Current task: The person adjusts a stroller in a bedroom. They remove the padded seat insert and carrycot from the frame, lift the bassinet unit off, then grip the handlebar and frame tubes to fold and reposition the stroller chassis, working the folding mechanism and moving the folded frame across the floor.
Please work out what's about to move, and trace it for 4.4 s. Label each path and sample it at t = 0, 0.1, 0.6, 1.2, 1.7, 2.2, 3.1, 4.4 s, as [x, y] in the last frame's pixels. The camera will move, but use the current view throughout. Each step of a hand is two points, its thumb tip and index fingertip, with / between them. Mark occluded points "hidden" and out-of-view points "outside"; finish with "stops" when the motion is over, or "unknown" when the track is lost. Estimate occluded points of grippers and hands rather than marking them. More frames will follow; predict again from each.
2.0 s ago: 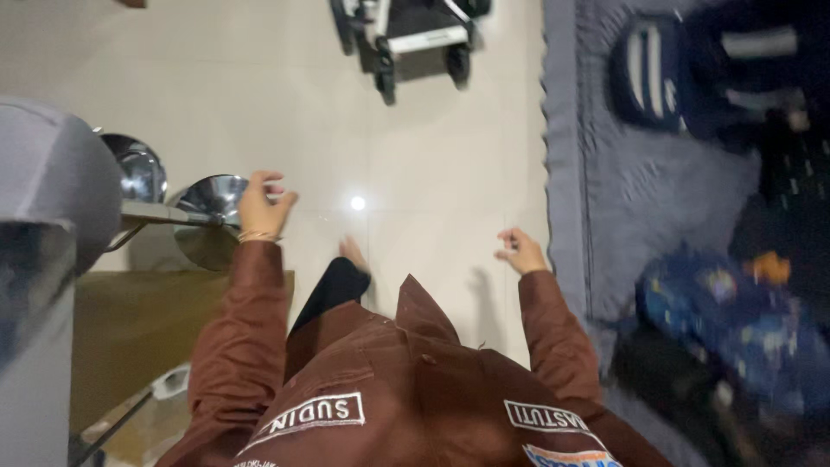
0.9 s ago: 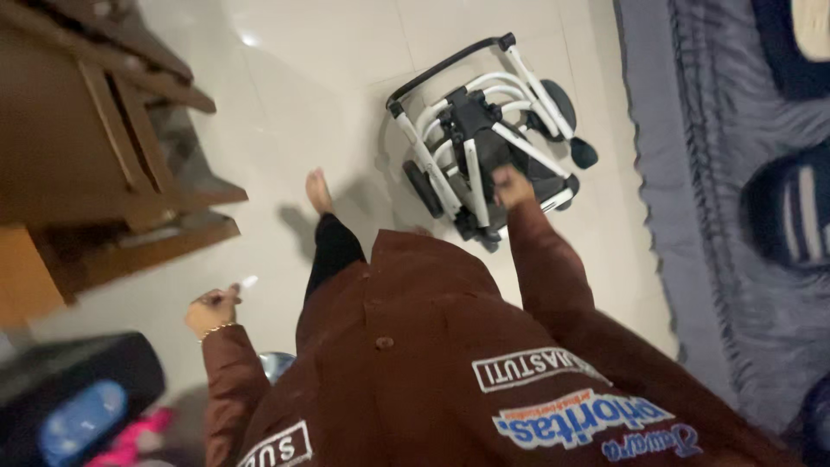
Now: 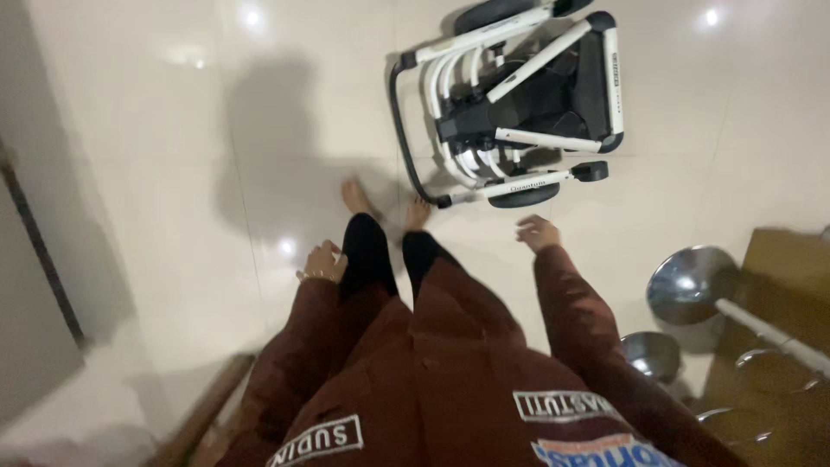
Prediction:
white and black folded stroller frame: [506, 114] [506, 114] [506, 114] [506, 142] [524, 136] [536, 117] [508, 108] [480, 125]
left hand: [349, 257]/[340, 250] [349, 241]/[340, 232] [343, 220]/[327, 167] [338, 190]/[320, 142] [340, 216]/[323, 172] [328, 199]/[316, 177] [323, 187]/[309, 169] [378, 166]/[383, 168]
right hand: [511, 224]/[510, 216] [496, 210]/[495, 202] [446, 178]/[454, 173] [439, 162]/[452, 165] [456, 161]/[466, 164] [513, 149]/[536, 165] [531, 141]/[546, 144] [465, 148]/[493, 166]

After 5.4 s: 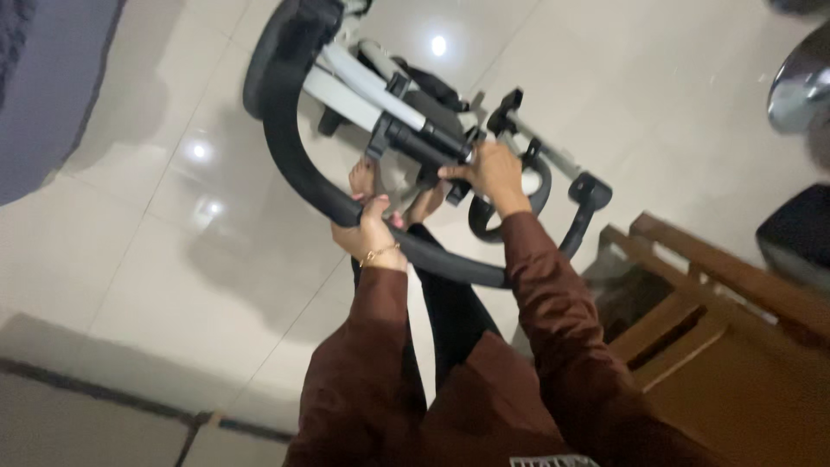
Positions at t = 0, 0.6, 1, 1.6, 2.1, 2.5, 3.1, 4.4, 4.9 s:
white and black folded stroller frame: [421, 136] [417, 112] [419, 98] [419, 90] [438, 89] [447, 102] [433, 107] [442, 106] [444, 95]
left hand: [380, 200]/[356, 198] [338, 252]/[335, 254] [328, 230]/[330, 242] [350, 151]/[351, 173] [393, 134]/[389, 158] [403, 148]/[399, 170] [357, 206]/[278, 208] [328, 66]/[276, 49] [331, 64]/[276, 44]
right hand: [436, 179]/[468, 156] [428, 186]/[450, 173] [422, 168]/[447, 154] [430, 110]/[462, 73] [461, 99]/[488, 72] [540, 163]/[566, 155] [537, 184]/[575, 166] [549, 189]/[585, 170] [552, 180]/[588, 169]

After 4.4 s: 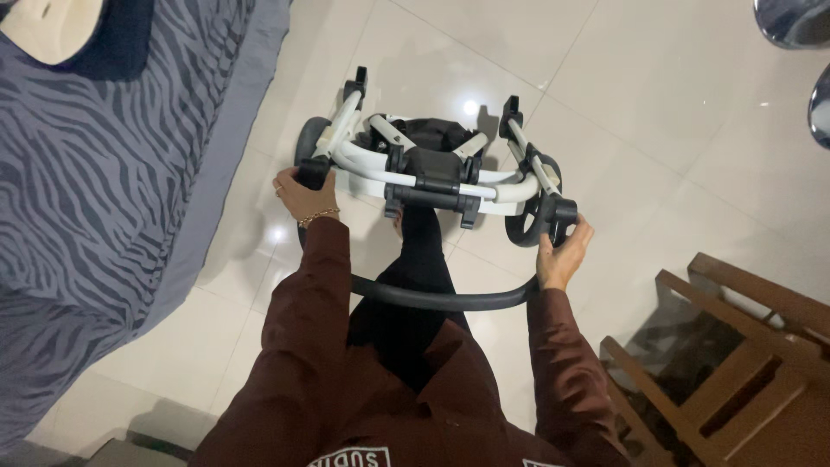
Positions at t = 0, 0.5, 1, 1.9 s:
white and black folded stroller frame: [431, 178] [429, 170] [428, 149] [438, 119]
left hand: [335, 165]/[295, 161] [337, 163]/[294, 158] [335, 134]/[295, 122] [336, 100]/[297, 83]
right hand: [546, 231]/[575, 210] [545, 224]/[576, 210] [550, 176]/[582, 169] [555, 114]/[590, 120]

